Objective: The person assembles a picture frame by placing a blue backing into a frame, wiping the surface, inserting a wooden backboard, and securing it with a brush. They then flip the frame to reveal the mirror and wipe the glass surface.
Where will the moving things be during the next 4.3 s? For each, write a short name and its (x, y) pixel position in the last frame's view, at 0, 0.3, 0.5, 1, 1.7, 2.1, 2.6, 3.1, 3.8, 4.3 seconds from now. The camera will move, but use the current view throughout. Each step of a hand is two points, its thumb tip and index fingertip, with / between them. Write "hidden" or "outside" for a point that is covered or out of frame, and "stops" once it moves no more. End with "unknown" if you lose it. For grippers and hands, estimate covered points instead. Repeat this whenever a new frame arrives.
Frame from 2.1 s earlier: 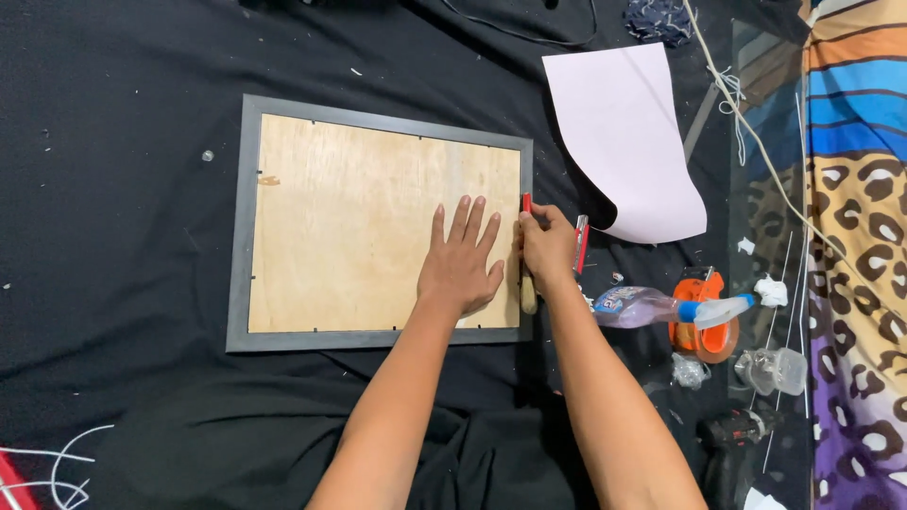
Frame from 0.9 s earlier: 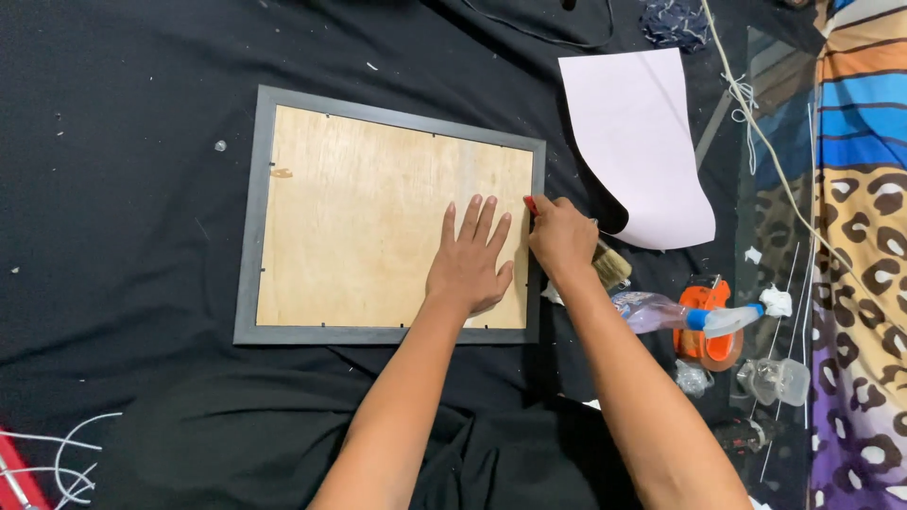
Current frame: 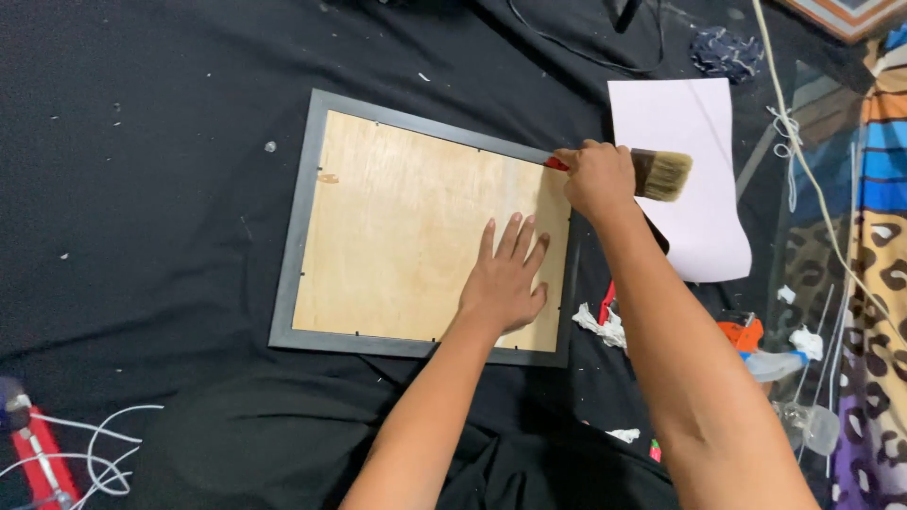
silver-framed mirror with wooden back: (438, 237) (438, 237) (438, 237) (438, 237) (438, 237) (438, 237) (455, 218) (446, 230) (476, 200) (484, 250)
paintbrush with red-tipped handle: (624, 170) (615, 183) (605, 209) (620, 172) (611, 192) (603, 237) (615, 363) (613, 385) stops
left hand: (542, 284)/(543, 239) (538, 282)/(539, 239) (538, 283)/(538, 241) (536, 283)/(537, 239) (537, 283)/(536, 241) (537, 300)/(529, 245) (311, 245)/(300, 214) (314, 210)/(275, 207) (285, 174)/(279, 205) (269, 193)/(295, 162)
right hand: (574, 172)/(560, 157) (573, 179)/(557, 161) (555, 190)/(554, 163) (575, 173)/(560, 155) (557, 182)/(547, 164) (557, 208)/(558, 190) (601, 327)/(620, 295) (569, 290)/(589, 276) (648, 272)/(667, 257) (716, 287)/(670, 266)

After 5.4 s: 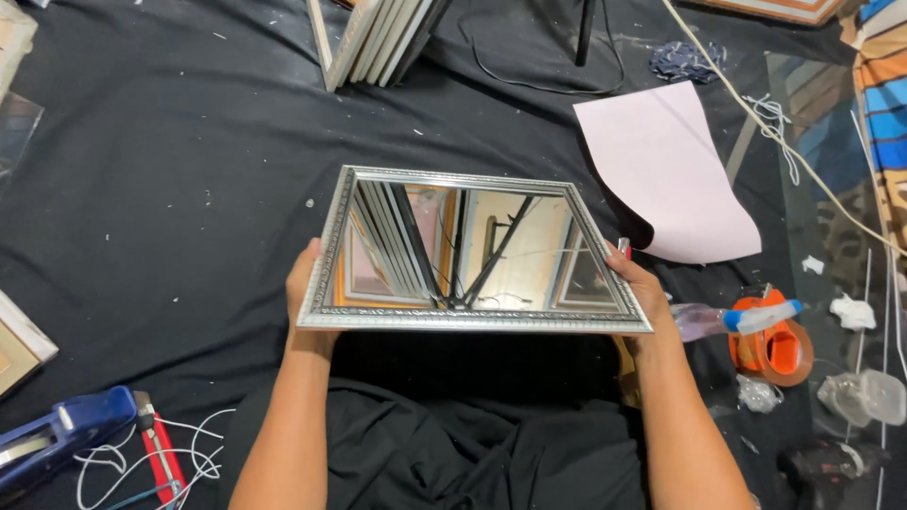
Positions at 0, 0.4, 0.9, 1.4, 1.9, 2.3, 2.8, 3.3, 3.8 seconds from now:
silver-framed mirror with wooden back: (468, 248) (444, 253) (444, 254) (439, 253) (436, 249) (444, 249) (446, 252) (464, 252) (461, 252)
crumpled white tissue: hidden hidden (607, 315) (626, 312) (600, 342) (580, 315) (443, 302) (385, 292) (558, 291)
left hand: (311, 236)/(333, 232) (349, 335)/(391, 311) (419, 298)/(420, 309) (414, 306)/(414, 301) (415, 304)/(420, 304) (431, 310)/(434, 309) (429, 315)/(442, 318) (460, 320)/(461, 318) (468, 321)/(465, 322)
right hand: (606, 258)/(598, 238) (597, 267)/(577, 241) (608, 303)/(607, 289) (632, 291)/(632, 290) (585, 347)/(593, 330) (579, 316)/(584, 311) (445, 310)/(450, 302) (390, 301)/(388, 295) (546, 266)/(549, 266)

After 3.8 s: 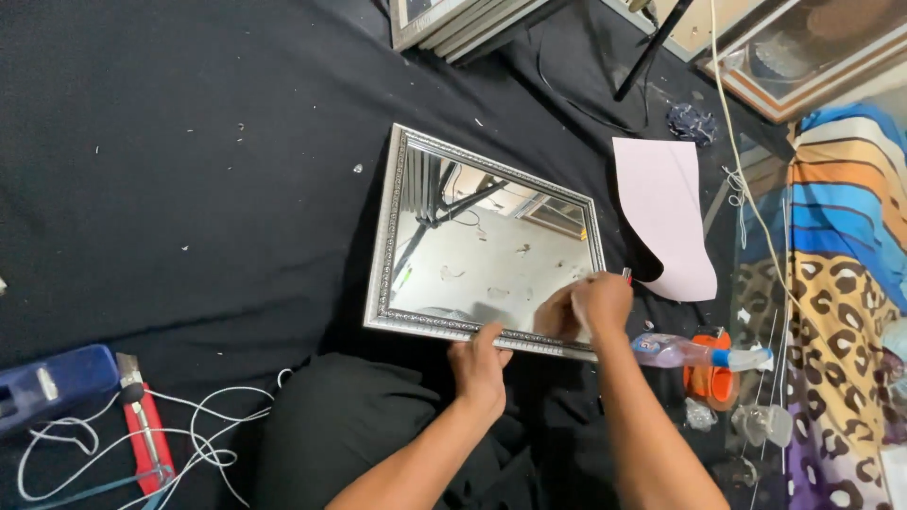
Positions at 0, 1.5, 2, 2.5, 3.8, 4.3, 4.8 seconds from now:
crumpled white tissue: (581, 305) hidden (570, 207) (554, 215) (533, 212) stops
left hand: (503, 319)/(487, 317) (497, 330)/(503, 325) (494, 329)/(497, 326) (486, 326)/(494, 324) (485, 329)/(475, 332) (488, 311)/(488, 306) (486, 304)/(486, 304)
right hand: (577, 279)/(577, 279) (492, 218)/(488, 218) (568, 224)/(568, 226) (553, 222)/(553, 217) (535, 222)/(529, 219) (538, 221)/(532, 219) (533, 215)/(545, 224)

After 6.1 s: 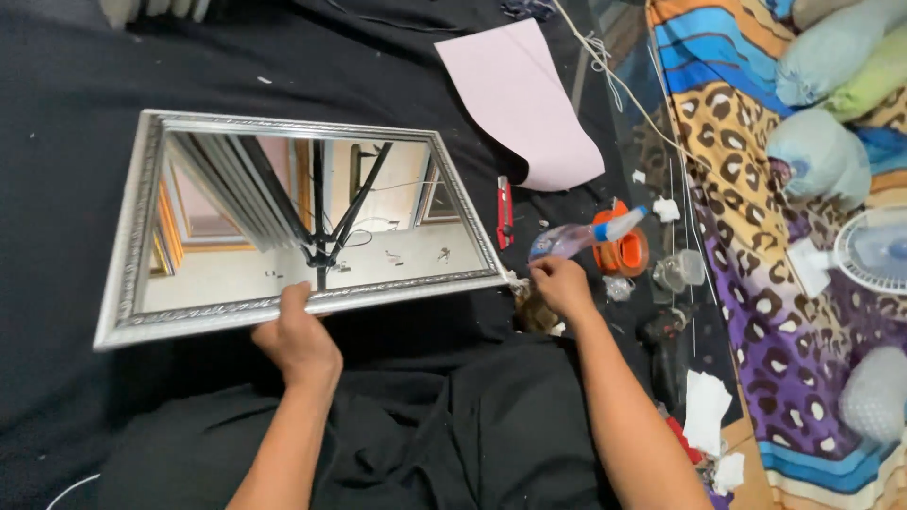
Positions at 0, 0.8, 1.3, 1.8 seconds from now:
silver-framed mirror with wooden back: (305, 220) (327, 217) hidden hidden
red utility knife: (505, 213) (505, 213) (507, 217) (505, 151)
right hand: (535, 271)/(531, 267) (491, 245)/(479, 218) (505, 222)/(523, 214) (506, 163)/(499, 148)

